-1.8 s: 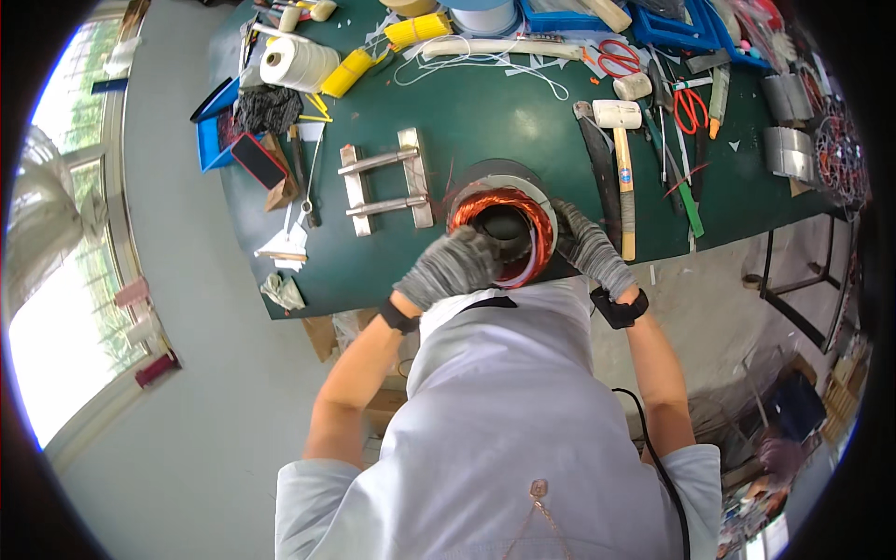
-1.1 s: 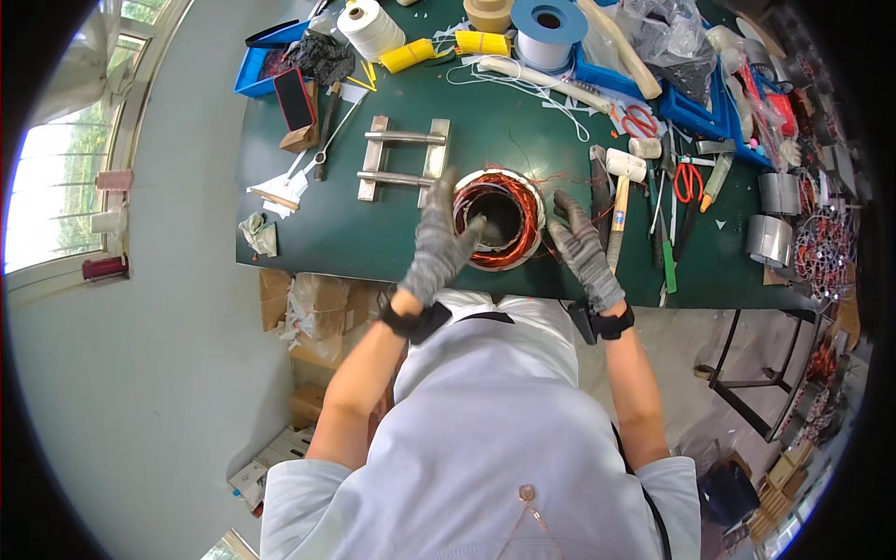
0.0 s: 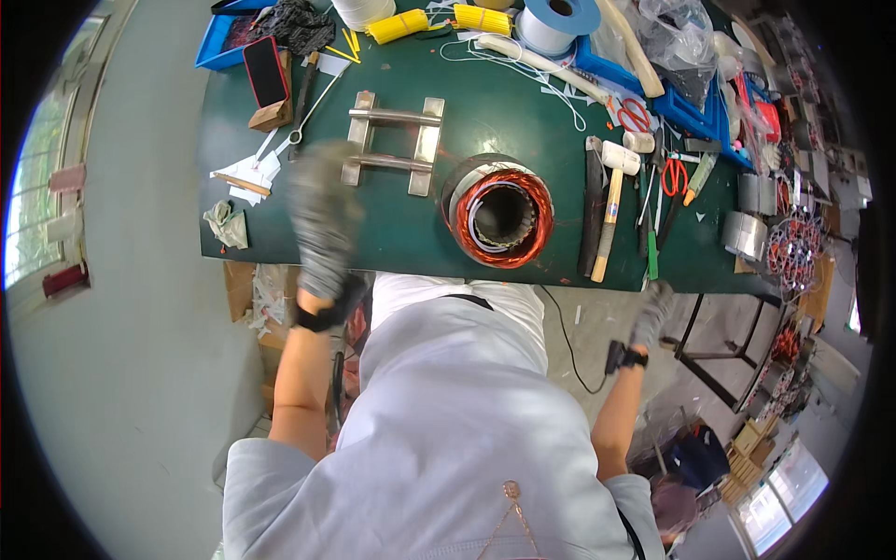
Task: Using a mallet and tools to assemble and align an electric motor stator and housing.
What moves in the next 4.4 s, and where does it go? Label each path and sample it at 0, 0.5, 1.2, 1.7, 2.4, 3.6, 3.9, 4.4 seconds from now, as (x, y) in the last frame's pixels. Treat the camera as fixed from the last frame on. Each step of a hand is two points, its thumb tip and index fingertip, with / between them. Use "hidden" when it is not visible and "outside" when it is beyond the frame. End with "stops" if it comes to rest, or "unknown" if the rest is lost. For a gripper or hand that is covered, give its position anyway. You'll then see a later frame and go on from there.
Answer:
motor stator with copper windings: (500, 214) (491, 204) (493, 191) (505, 187) (503, 191) (524, 195) (511, 196) (522, 198)
large white mallet with wooden handle: (613, 196) (635, 188) (835, 153) (784, 213) (713, 133) (639, 214) (796, 251) (678, 215)
left hand: (346, 169)/(352, 151) (480, 180)/(492, 149) (560, 200)/(528, 191) (544, 224)/(529, 206) (548, 213)/(519, 209) (536, 231)/(512, 218) (547, 228)/(528, 220) (534, 234)/(519, 221)
right hand: (654, 285)/(659, 282) (623, 209)/(632, 200) (789, 181)/(773, 117) (704, 194)/(689, 170) (713, 181)/(709, 167) (658, 230)/(659, 217) (739, 247)/(726, 205) (651, 249)/(654, 234)

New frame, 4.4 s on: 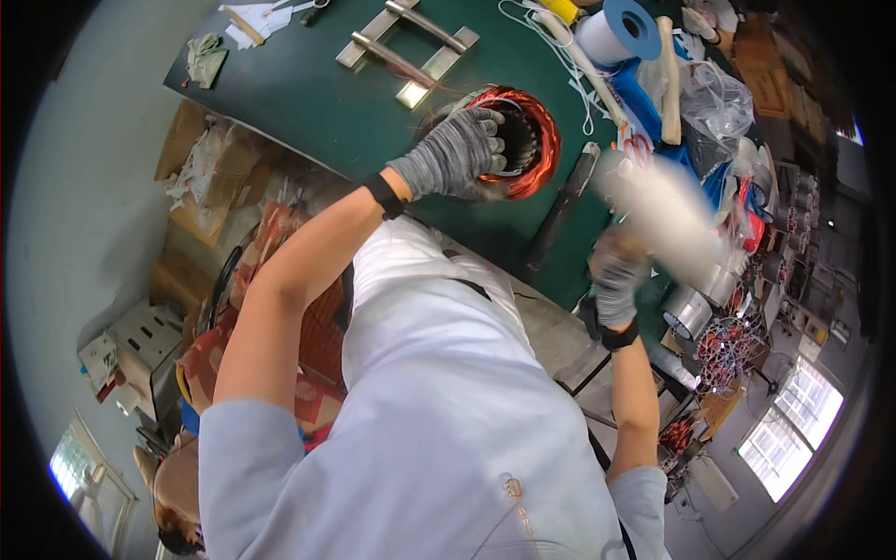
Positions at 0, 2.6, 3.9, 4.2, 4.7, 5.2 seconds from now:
motor stator with copper windings: (503, 141) (471, 138) (489, 138) (486, 138) (474, 134) (493, 141)
large white mallet with wooden handle: (652, 227) (686, 186) (586, 189) stops
small white mallet with dark green handle: (619, 194) (619, 194) (619, 194) (624, 200) (620, 200) (714, 164)
left hand: (497, 184)/(487, 166) (491, 200)/(480, 170) (447, 132)/(463, 123) (431, 135)/(438, 102) (451, 140)/(457, 93) (472, 153)/(480, 128)
right hand: (612, 250)/(618, 239) (637, 218)/(639, 208) (620, 251)/(620, 257) (594, 228)/(604, 225) (587, 236)/(602, 233) (683, 252)/(683, 232)

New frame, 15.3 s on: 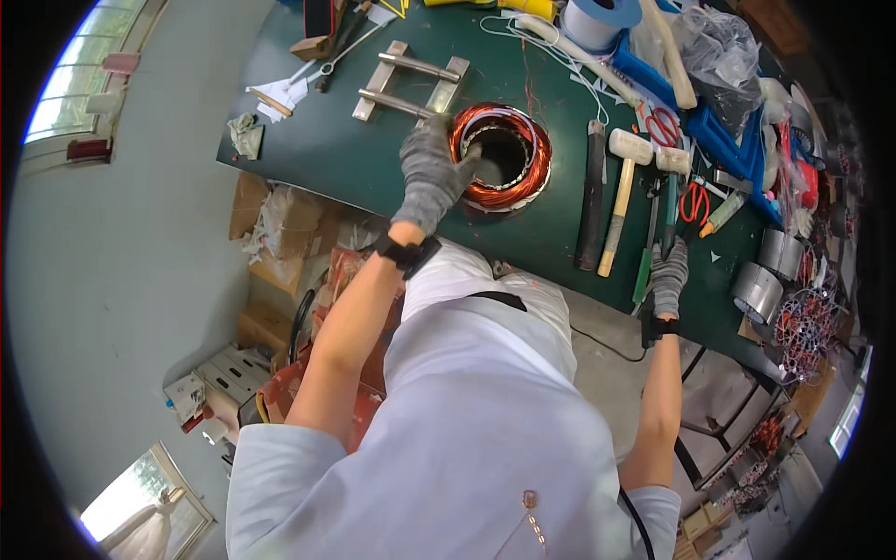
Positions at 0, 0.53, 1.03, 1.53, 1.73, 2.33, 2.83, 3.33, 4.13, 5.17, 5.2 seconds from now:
motor stator with copper windings: (498, 158) (489, 159) (486, 159) (486, 159) (486, 159) (494, 163) (483, 152) (489, 158) (473, 158) stops
left hand: (460, 140)/(454, 124) (460, 122)/(444, 106) (427, 168)/(415, 171) (520, 212)/(533, 225) (413, 243)/(411, 266) (471, 104)/(487, 108) (256, 189)/(261, 175) (445, 136)/(437, 111) (403, 170)/(408, 150) (482, 167)/(487, 161) (477, 170)/(483, 166)
right hand: (652, 240)/(666, 229) (614, 220)/(612, 212) (650, 202)/(649, 189) (523, 321)/(520, 313) (570, 284)/(569, 276) (527, 100)/(518, 98) (773, 239)/(759, 213) (494, 202)/(544, 170) (467, 147)/(470, 162) (598, 280)/(598, 269) (590, 292)/(588, 282)

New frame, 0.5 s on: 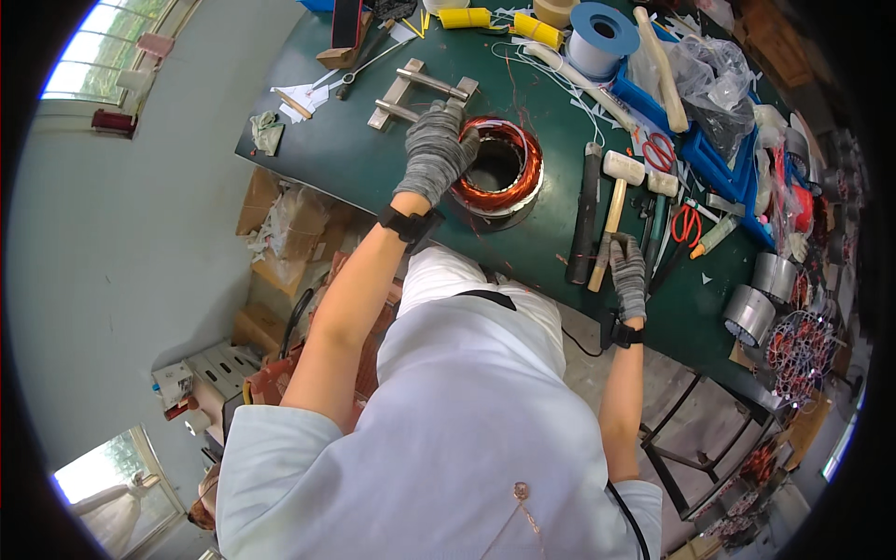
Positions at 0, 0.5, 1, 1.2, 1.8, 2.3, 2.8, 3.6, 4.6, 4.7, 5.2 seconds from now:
left hand: (472, 135)/(459, 120) (439, 175)/(427, 177) (518, 218)/(530, 231) (417, 234)/(413, 256) (484, 121)/(499, 127) (283, 165)/(290, 154) (458, 146)/(453, 124) (416, 170)/(423, 154) (489, 182)/(495, 177) (484, 184)/(491, 181) (463, 176)/(481, 153)
right hand: (610, 244)/(610, 237) (642, 220)/(642, 209) (513, 327)/(511, 320) (562, 299)/(562, 292) (536, 122)/(528, 121) (759, 250)/(746, 227) (496, 212)/(546, 188) (475, 153)/(476, 167) (590, 299)/(592, 289) (582, 311)/(582, 303) (666, 135)/(683, 125)

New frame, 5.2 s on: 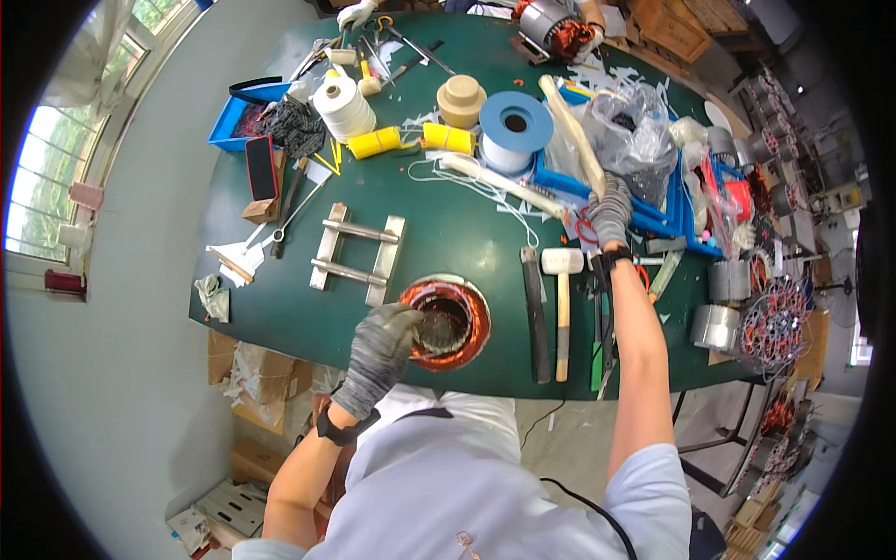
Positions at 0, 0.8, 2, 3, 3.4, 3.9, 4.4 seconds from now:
long pale wooden stick: (577, 140) (609, 209) (505, 347) (500, 356) (520, 342) (507, 355) (557, 331)
left hand: (416, 334)/(427, 309) (413, 308)/(398, 291) (433, 289)/(434, 260) (419, 331)/(395, 315) (415, 300)/(410, 275) (425, 322)/(402, 308) (421, 317)/(404, 283)
right hand: (593, 198)/(608, 181) (603, 275)/(608, 251) (499, 378)/(518, 352) (521, 368)/(522, 356) (517, 360)/(525, 353) (494, 377)/(504, 365) (542, 342)/(549, 343)

